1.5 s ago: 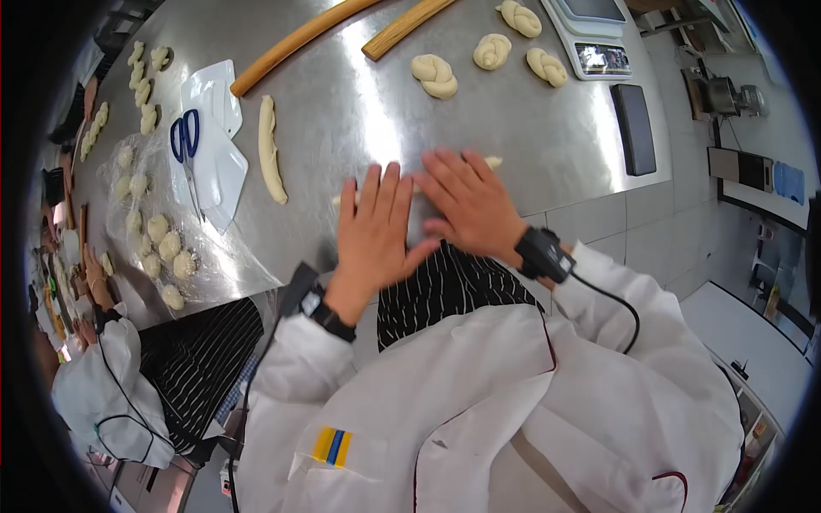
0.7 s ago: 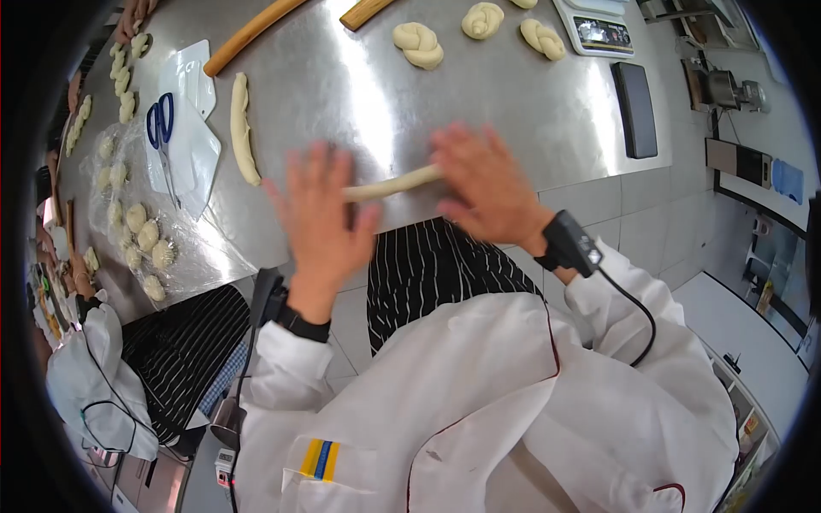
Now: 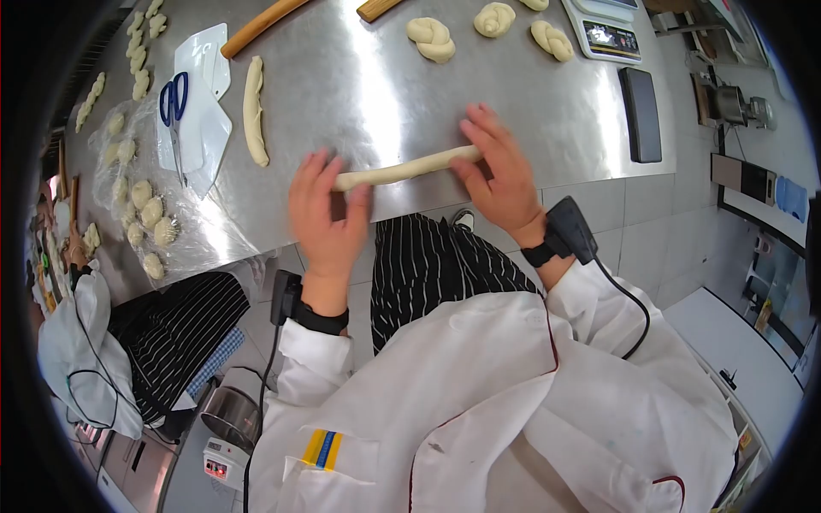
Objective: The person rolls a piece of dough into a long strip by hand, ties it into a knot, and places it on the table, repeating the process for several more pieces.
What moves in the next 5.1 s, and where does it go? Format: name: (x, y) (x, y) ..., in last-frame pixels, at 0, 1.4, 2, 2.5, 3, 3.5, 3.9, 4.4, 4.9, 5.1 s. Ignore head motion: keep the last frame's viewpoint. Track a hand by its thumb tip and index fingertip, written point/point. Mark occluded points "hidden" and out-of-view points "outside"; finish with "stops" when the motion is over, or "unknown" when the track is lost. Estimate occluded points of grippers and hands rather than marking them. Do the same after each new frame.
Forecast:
piece of pale dough: (407, 169) (414, 146) (500, 243) hidden (662, 480) (707, 360) (685, 323) (661, 234) (639, 187) (624, 176)
left hand: (349, 180)/(331, 158) (378, 208)/(373, 137) (404, 287)/(437, 270) unknown
right hand: (458, 159)/(458, 130) (481, 179)/(445, 129) (554, 233)/(544, 216) unknown

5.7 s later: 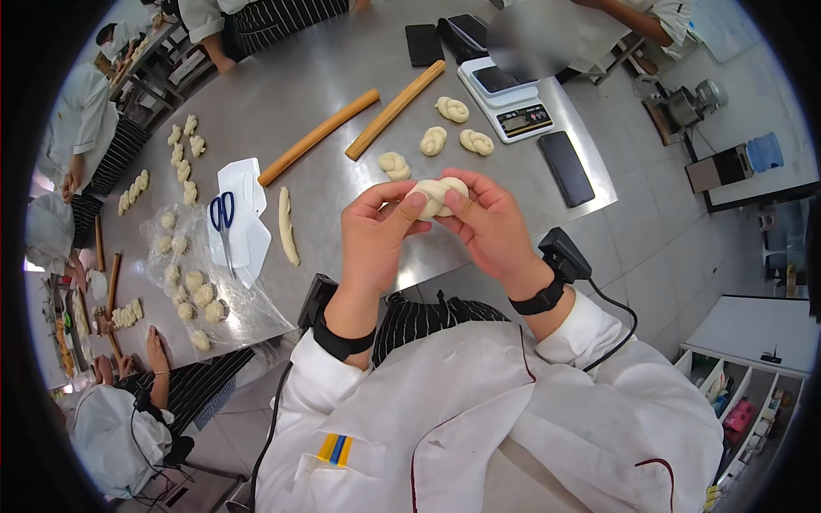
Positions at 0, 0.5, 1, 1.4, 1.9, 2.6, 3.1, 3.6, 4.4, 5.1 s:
piece of pale dough: (437, 196) (383, 180) (367, 167) (407, 152) (437, 189) (460, 178) (470, 166) stops
piece of pale dough: (286, 227) (286, 227) (286, 227) (286, 227) (286, 227) (286, 227) (286, 227) (286, 227) (285, 217) (339, 246)
left hand: (411, 189)/(413, 185) (360, 170)/(361, 162) (353, 145)/(360, 136) (398, 137)/(395, 130) (428, 178)/(422, 171) (447, 165)/(446, 164) (435, 174)/(436, 167) (455, 184)/(466, 156) (293, 233)/(279, 233) (337, 270)/(320, 242)
right hand: (451, 191)/(438, 173) (390, 180)/(390, 168) (377, 163)/(379, 162) (412, 148)/(409, 145) (445, 187)/(440, 181) (464, 179)/(460, 173) (479, 184)/(488, 165) (473, 189)/(477, 162) (393, 207)/(388, 194) (360, 258)/(352, 225)

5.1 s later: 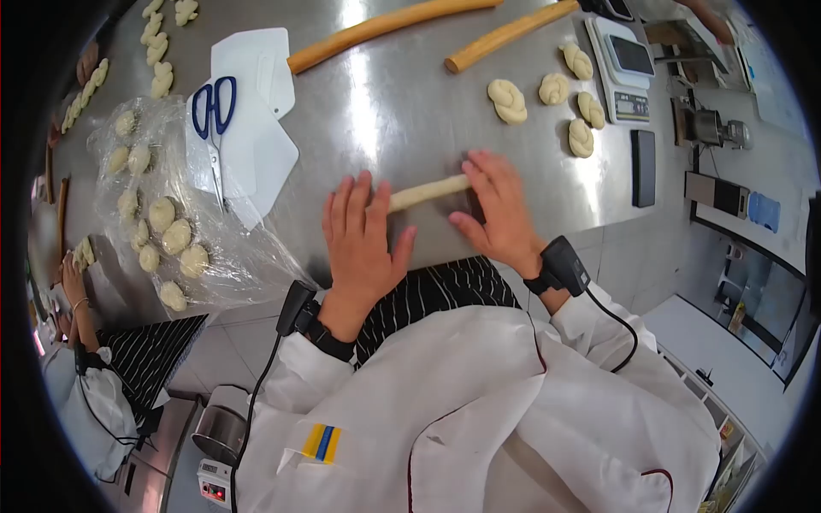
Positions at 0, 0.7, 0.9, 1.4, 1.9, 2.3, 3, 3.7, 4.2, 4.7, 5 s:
piece of pale dough: (421, 194) (431, 207) (425, 179) (423, 182) (418, 181) (421, 172) (434, 177) (441, 180) (424, 193) (418, 182) (416, 180)
left hand: (412, 226)/(394, 183) (430, 222)/(417, 183) (411, 176)/(387, 141) (349, 211)/(322, 197) (387, 194)/(362, 182) (377, 201)/(381, 182) (422, 171)/(400, 139) (412, 203)/(395, 173) (374, 226)/(377, 206) (393, 199)/(359, 169) (350, 199)/(328, 189)
right hand: (444, 213)/(447, 169) (438, 207)/(432, 169) (430, 166)/(424, 132) (487, 170)/(489, 145) (450, 168)/(460, 143) (466, 171)/(464, 154) (428, 163)/(416, 132) (470, 176)/(461, 149) (489, 174)/(476, 167) (448, 81)/(436, 40) (467, 167)/(475, 145)

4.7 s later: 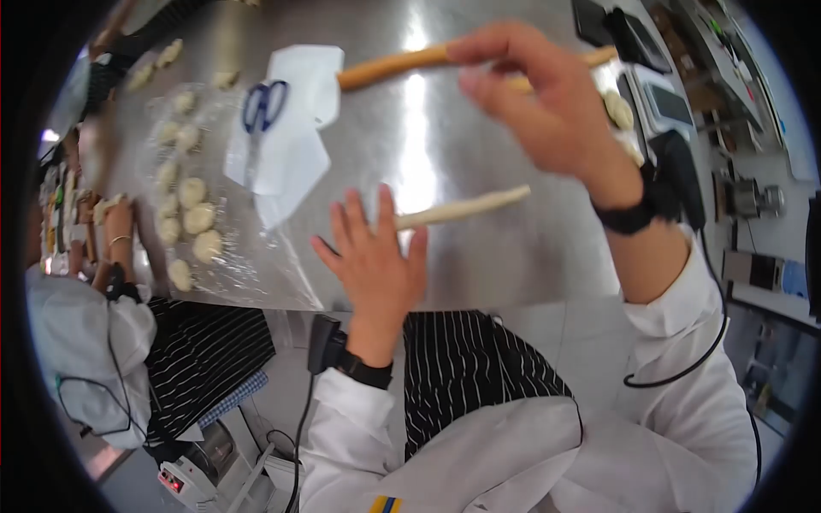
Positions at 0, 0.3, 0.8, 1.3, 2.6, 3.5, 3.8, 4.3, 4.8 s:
piece of pale dough: (443, 213) (440, 211) (441, 218) (447, 219) (456, 251) (463, 224) (461, 217) (445, 234) (461, 216)
left hand: (414, 228)/(384, 190) (371, 220)/(351, 207) (401, 238)/(385, 221) (388, 243)/(384, 233) (456, 279)/(447, 232) (449, 208)/(410, 170) (451, 207)/(406, 169) (444, 238)/(396, 193) (387, 232)/(394, 214)
right hand: (468, 80)/(459, 43) (497, 205)/(507, 182) (494, 220)/(496, 195) (513, 219)/(516, 205) (482, 260)/(470, 221) (473, 206)/(476, 175) (467, 211)/(475, 176) (480, 222)/(494, 188) (511, 230)/(514, 196)

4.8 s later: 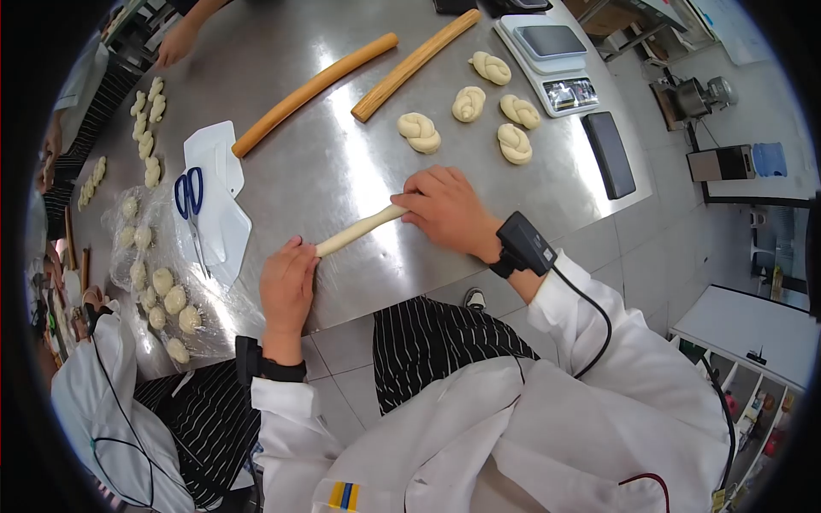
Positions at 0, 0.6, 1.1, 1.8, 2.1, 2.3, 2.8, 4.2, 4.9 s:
piece of pale dough: (362, 227) (363, 234) (366, 235) (357, 209) (358, 210) (375, 238) (360, 221) (366, 229) (377, 232)
left hand: (310, 261)/(309, 246) (378, 260)/(344, 216) (384, 289)/(352, 225) (358, 228)/(331, 195) (363, 227)/(338, 190) (370, 257)/(349, 221) (303, 262)/(299, 248) (359, 230)/(301, 213) (319, 263)/(307, 259)
right hand: (411, 222)/(400, 193) (364, 254)/(352, 208) (384, 268)/(362, 216) (358, 218)/(351, 188) (362, 212)/(357, 185) (382, 248)/(371, 214) (426, 206)/(415, 193) (373, 220)/(366, 184) (442, 213)/(444, 189)

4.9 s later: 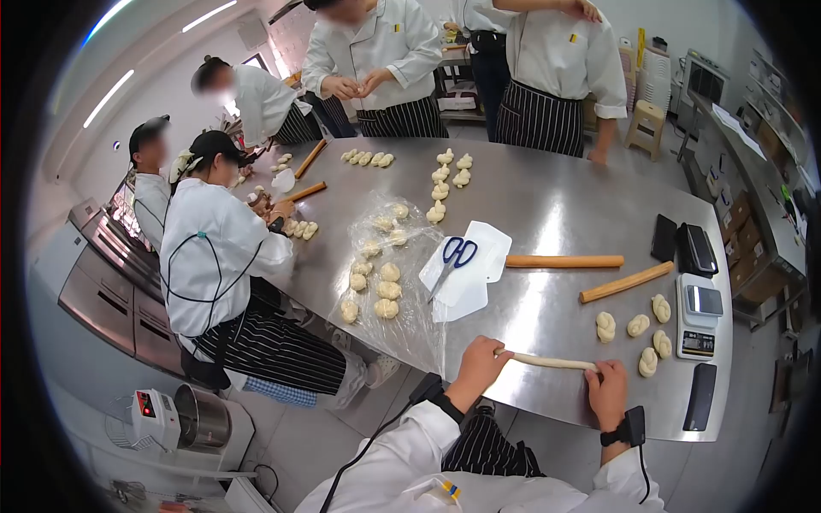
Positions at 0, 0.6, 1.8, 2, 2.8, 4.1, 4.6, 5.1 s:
piece of pale dough: (552, 363) (549, 362) (648, 218) (614, 105) (666, 268) (670, 238) (678, 244) (640, 277)
left hand: (509, 355)/(502, 348) (510, 355)/(507, 346) (633, 241)/(646, 227) (698, 181)/(703, 149) (631, 228)/(649, 217) (678, 252)/(693, 231) (637, 258)/(637, 246) (610, 297)/(599, 295)
right hand: (590, 376)/(599, 364) (593, 377)/(594, 367) (563, 194)/(575, 178) (559, 235)/(565, 210) (682, 349)/(662, 342) (692, 269)/(684, 240) (698, 237)/(708, 230) (622, 300)/(644, 240)

